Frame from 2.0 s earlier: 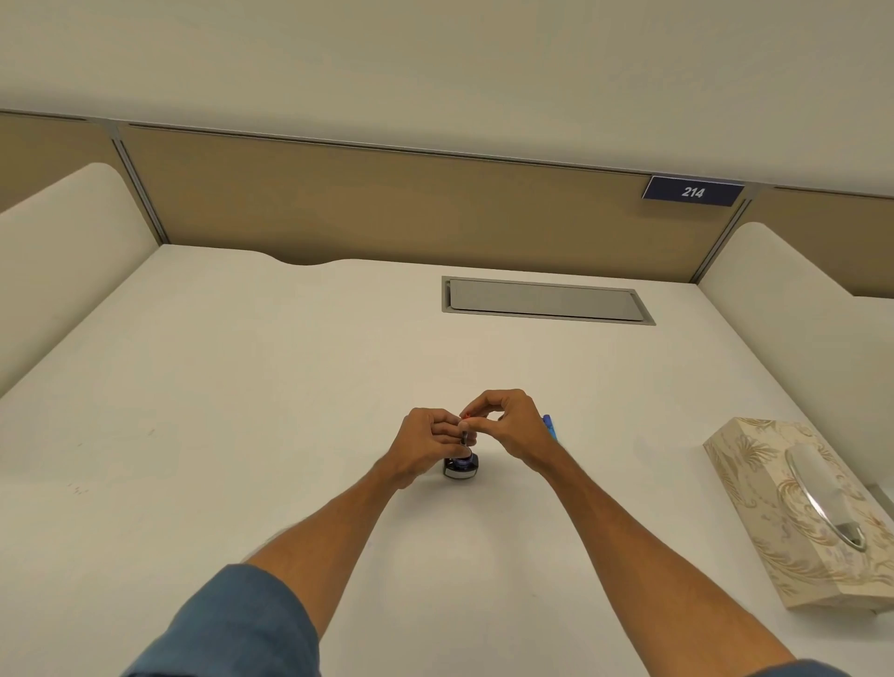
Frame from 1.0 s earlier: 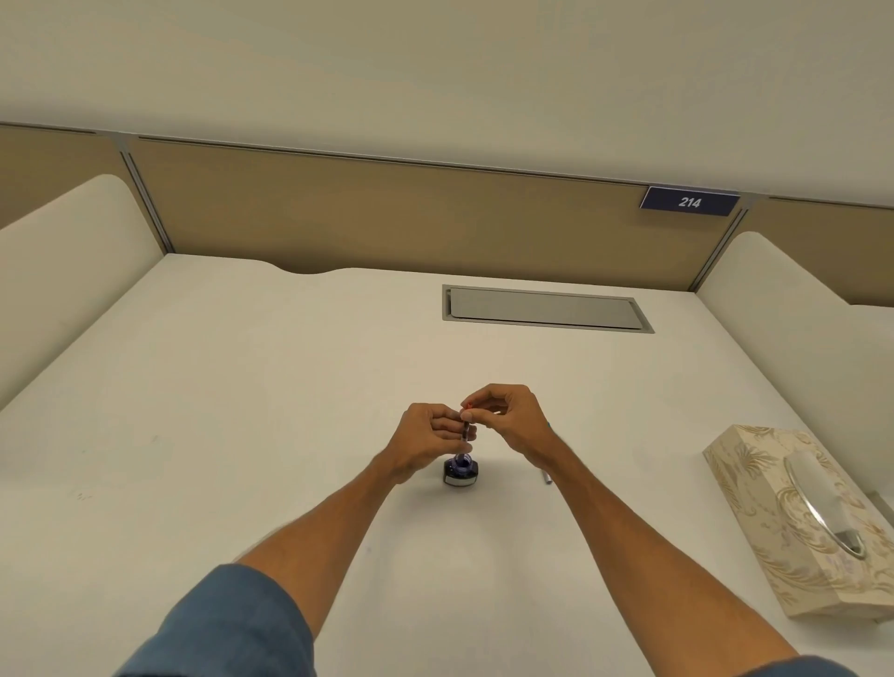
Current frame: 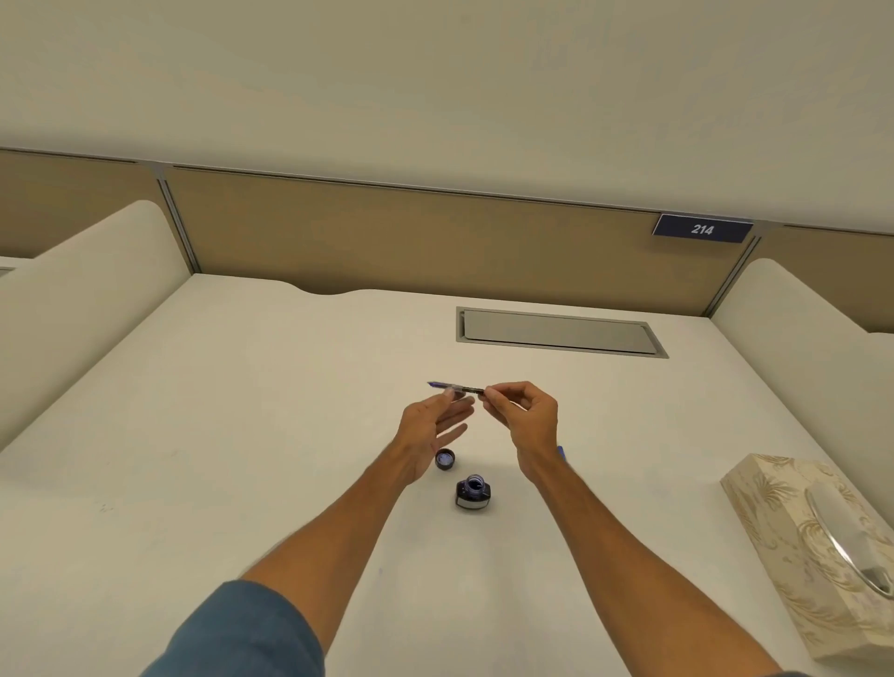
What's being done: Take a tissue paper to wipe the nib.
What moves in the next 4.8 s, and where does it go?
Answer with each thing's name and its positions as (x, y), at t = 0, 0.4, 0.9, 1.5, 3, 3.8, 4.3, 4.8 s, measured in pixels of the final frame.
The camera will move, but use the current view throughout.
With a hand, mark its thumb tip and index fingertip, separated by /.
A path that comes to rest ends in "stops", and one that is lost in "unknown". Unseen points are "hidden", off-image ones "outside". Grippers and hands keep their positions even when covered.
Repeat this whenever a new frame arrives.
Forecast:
fountain pen nib section with red-tipped converter: (464, 389) (451, 386) (460, 402) (536, 418) (782, 498) (677, 433) (573, 403) (513, 380)
white tissue paper: (842, 523) (842, 523) (842, 523) (842, 523) outside (736, 431) (608, 400) (520, 358)
left hand: (453, 393)/(467, 398) (447, 375)/(459, 379) (457, 385)/(468, 394) (538, 401)/(548, 414) (782, 480)/(796, 498) (673, 420)/(687, 430) (574, 390)/(578, 392) (507, 371)/(511, 373)
right hand: (489, 395)/(491, 392) (461, 414)/(467, 402) (490, 411)/(501, 389) (565, 424)/(588, 398) outside/(885, 505) (718, 424)/(726, 422) (590, 395)/(599, 397) (511, 387)/(515, 386)

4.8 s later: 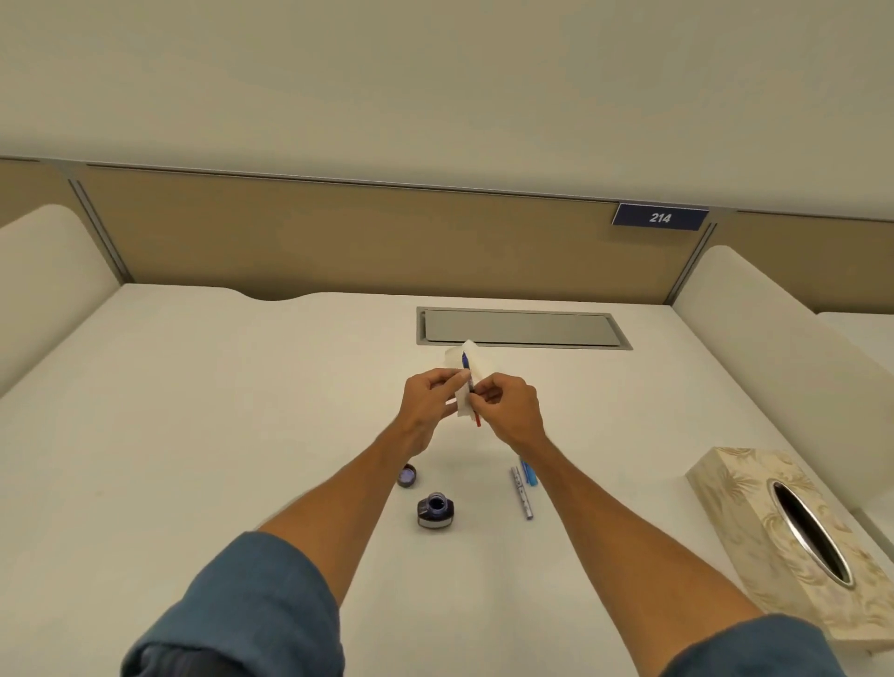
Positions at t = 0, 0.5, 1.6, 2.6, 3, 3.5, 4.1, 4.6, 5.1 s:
fountain pen nib section with red-tipped converter: (471, 388) (428, 391) (436, 387) (447, 387) (445, 384) stops
white tissue paper: (472, 370) (417, 360) (437, 344) (452, 343) (453, 342) (452, 345) (443, 349) (428, 360) (437, 359)
left hand: (464, 380)/(469, 381) (408, 372)/(408, 364) (420, 352)/(426, 354) (434, 353)/(440, 358) (433, 352)/(436, 355) (436, 357)/(430, 354) (425, 357)/(425, 360) (415, 361)/(409, 364) (421, 371)/(427, 359)
right hand: (469, 396)/(474, 394) (427, 399)/(431, 395) (429, 395)/(435, 390) (440, 392)/(450, 387) (439, 391)/(445, 387) (440, 388)/(438, 389) (447, 391)/(437, 406) (449, 392)/(445, 397) (446, 388)/(441, 394)

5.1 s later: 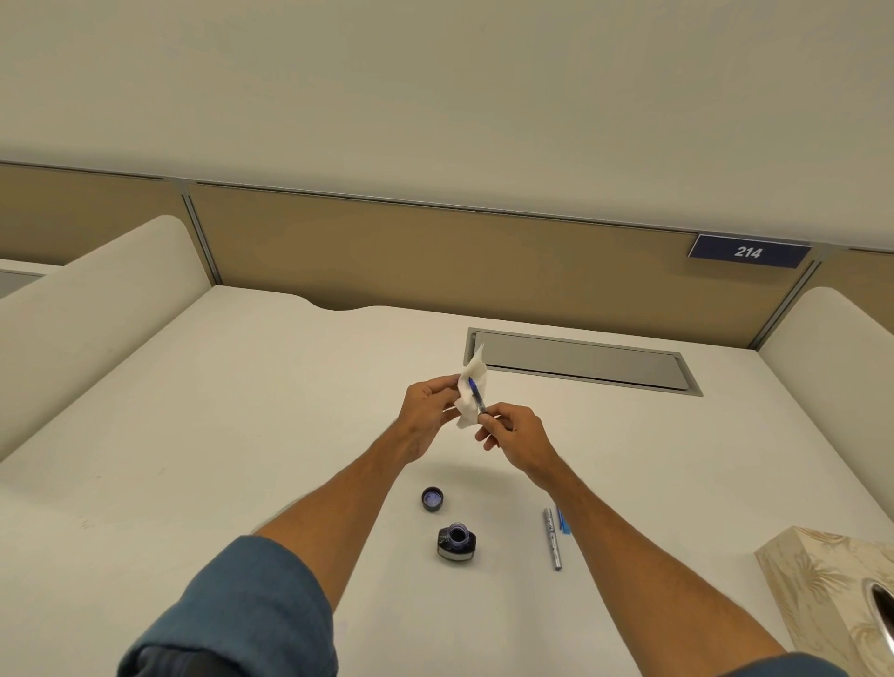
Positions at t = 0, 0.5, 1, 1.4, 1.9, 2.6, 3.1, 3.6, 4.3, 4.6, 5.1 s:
fountain pen nib section with red-tipped converter: (481, 408) (474, 415) (473, 415) (473, 414) (481, 407) (474, 415) (484, 425) (487, 441) (520, 474) (504, 461) (469, 399)
silver-blue pen barrel: (553, 539) (553, 539) (553, 539) (553, 539) (553, 539) (553, 539) (553, 539) (553, 539) (547, 534) (536, 526) (487, 456)
white tissue paper: (472, 387) (476, 386) (474, 385) (468, 384) (470, 387) (473, 391) (484, 397) (489, 413) (521, 443) (504, 432) (466, 367)
left hand: (459, 396)/(467, 383) (464, 387)/(470, 383) (461, 388)/(462, 385) (456, 381)/(455, 383) (455, 392)/(452, 385) (470, 398)/(468, 387) (482, 400)/(482, 396) (493, 415)/(488, 415) (526, 445)/(518, 438) (508, 433)/(501, 429) (468, 370)/(460, 368)
right hand: (483, 415)/(477, 421) (480, 419)/(471, 427) (479, 417)/(474, 423) (484, 419)/(471, 434) (490, 411)/(477, 420) (483, 416)/(469, 427) (489, 420)/(473, 435) (526, 454)/(522, 454) (551, 555)/(554, 535) (545, 536)/(538, 524) (489, 469)/(489, 456)

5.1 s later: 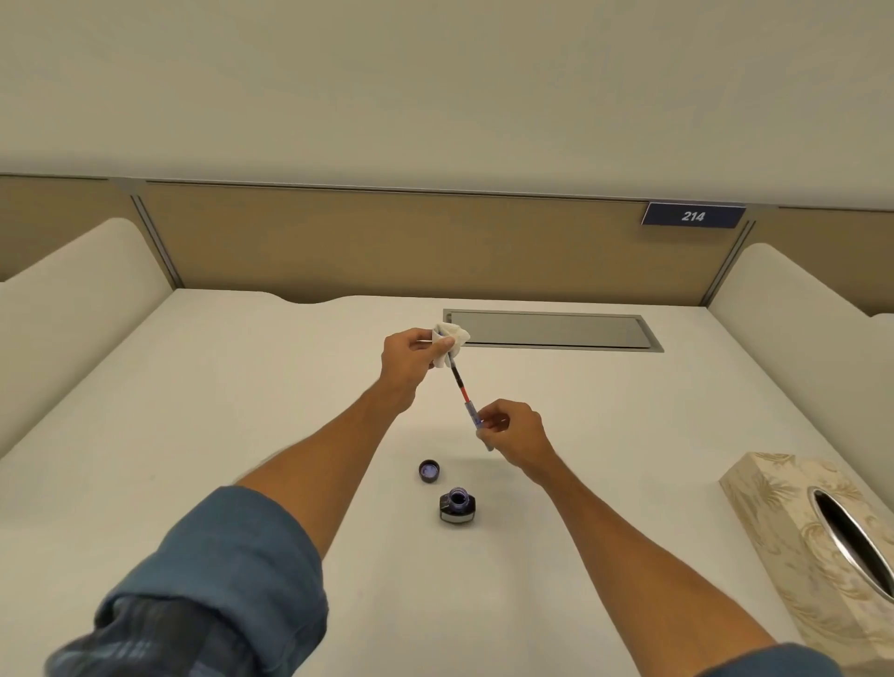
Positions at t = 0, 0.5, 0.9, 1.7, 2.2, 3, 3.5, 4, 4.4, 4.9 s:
silver-blue pen barrel: (478, 422) (469, 408) (471, 408) (470, 406) (469, 401) (465, 399) (465, 402) stops
white tissue paper: (450, 341) (448, 345) (455, 367) (458, 363) (458, 361) (455, 361) (457, 362) (458, 364) stops
left hand: (452, 342)/(445, 342) (450, 345)/(443, 348) (455, 367)/(445, 374) (456, 367)/(451, 369) (456, 364)/(451, 365) (454, 364)/(448, 365) (455, 365)/(449, 365) (460, 367)/(451, 366) stops
right hand: (481, 434)/(479, 422) (471, 417)/(469, 405) (474, 419)/(469, 406) (464, 416)/(461, 400) (470, 406)/(460, 402) (464, 408)/(465, 399) (462, 409)/(458, 396) (461, 410)/(460, 401) stops

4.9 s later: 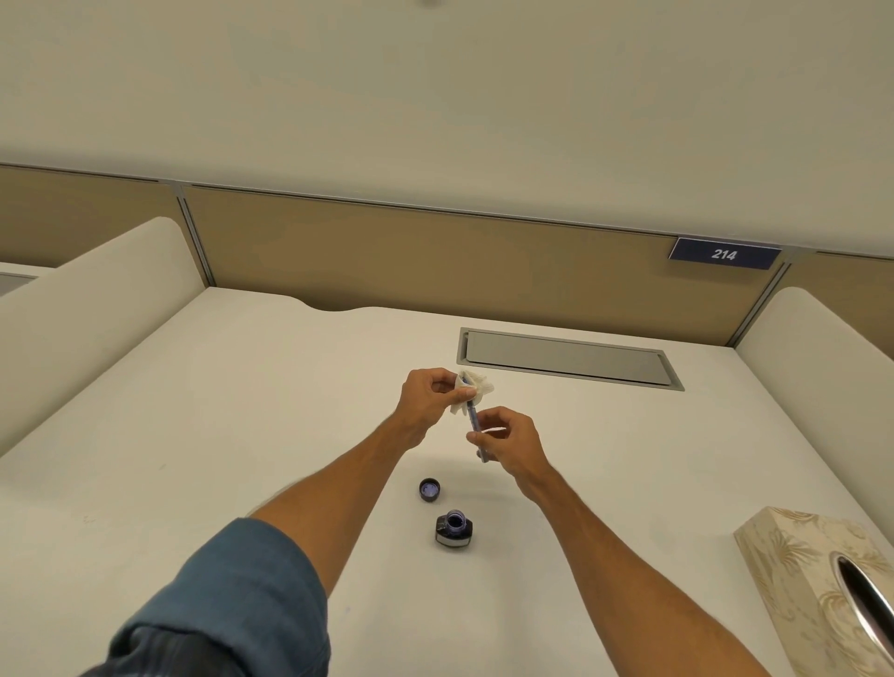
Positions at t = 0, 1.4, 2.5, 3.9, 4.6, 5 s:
fountain pen nib section with red-tipped converter: (469, 401) (468, 409) (466, 403) (472, 408) (494, 455) (519, 491)
silver-blue pen barrel: (476, 429) (475, 440) (473, 435) (481, 447) (504, 487) (524, 511)
white tissue paper: (472, 389) (474, 397) (470, 390) (478, 392) (467, 400) (460, 434)
left hand: (473, 392)/(465, 389) (473, 401)/(467, 397) (471, 394)/(465, 392) (480, 396)/(474, 390) (472, 402)/(462, 399) (466, 431)/(456, 432)
right hand: (469, 435)/(471, 424) (469, 445)/(469, 437) (470, 441)/(466, 433) (486, 449)/(474, 443) (505, 485)/(505, 480) (531, 523)/(529, 518)

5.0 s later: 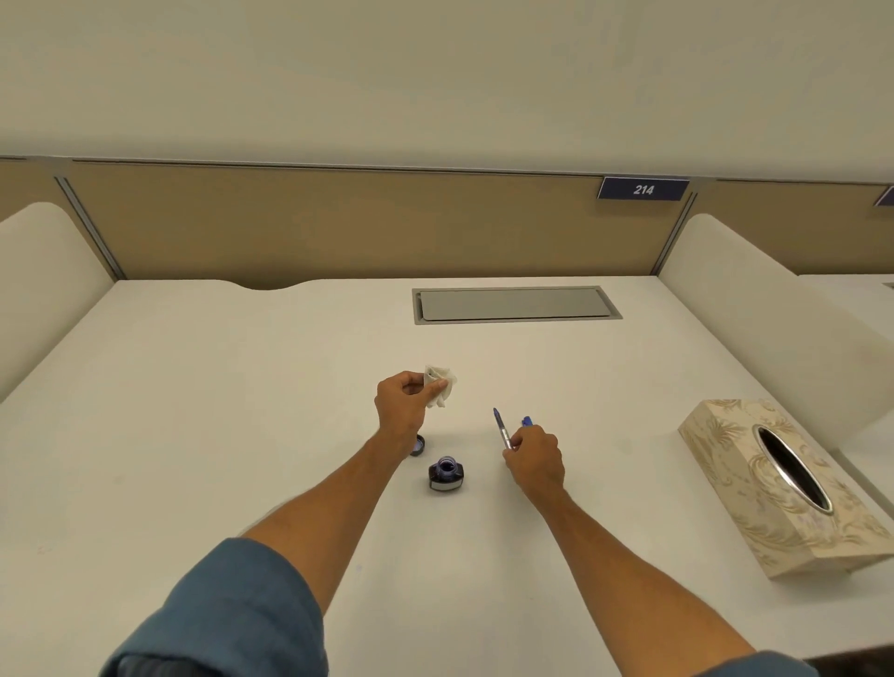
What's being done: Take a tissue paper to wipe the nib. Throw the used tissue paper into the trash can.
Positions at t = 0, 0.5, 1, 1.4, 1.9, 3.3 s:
silver-blue pen barrel: (508, 444) (515, 459) (514, 456) (520, 483) hidden hidden
white tissue paper: (439, 385) (438, 391) (439, 391) (433, 399) (349, 434) outside
left hand: (444, 382)/(434, 385) (445, 389)/(434, 391) (445, 388)/(436, 391) (439, 398)/(431, 398) (360, 434)/(342, 433) outside
right hand: (514, 455)/(511, 451) (517, 469)/(523, 463) (511, 460)/(528, 456) (466, 398)/(466, 402) (357, 423)/(357, 424) outside

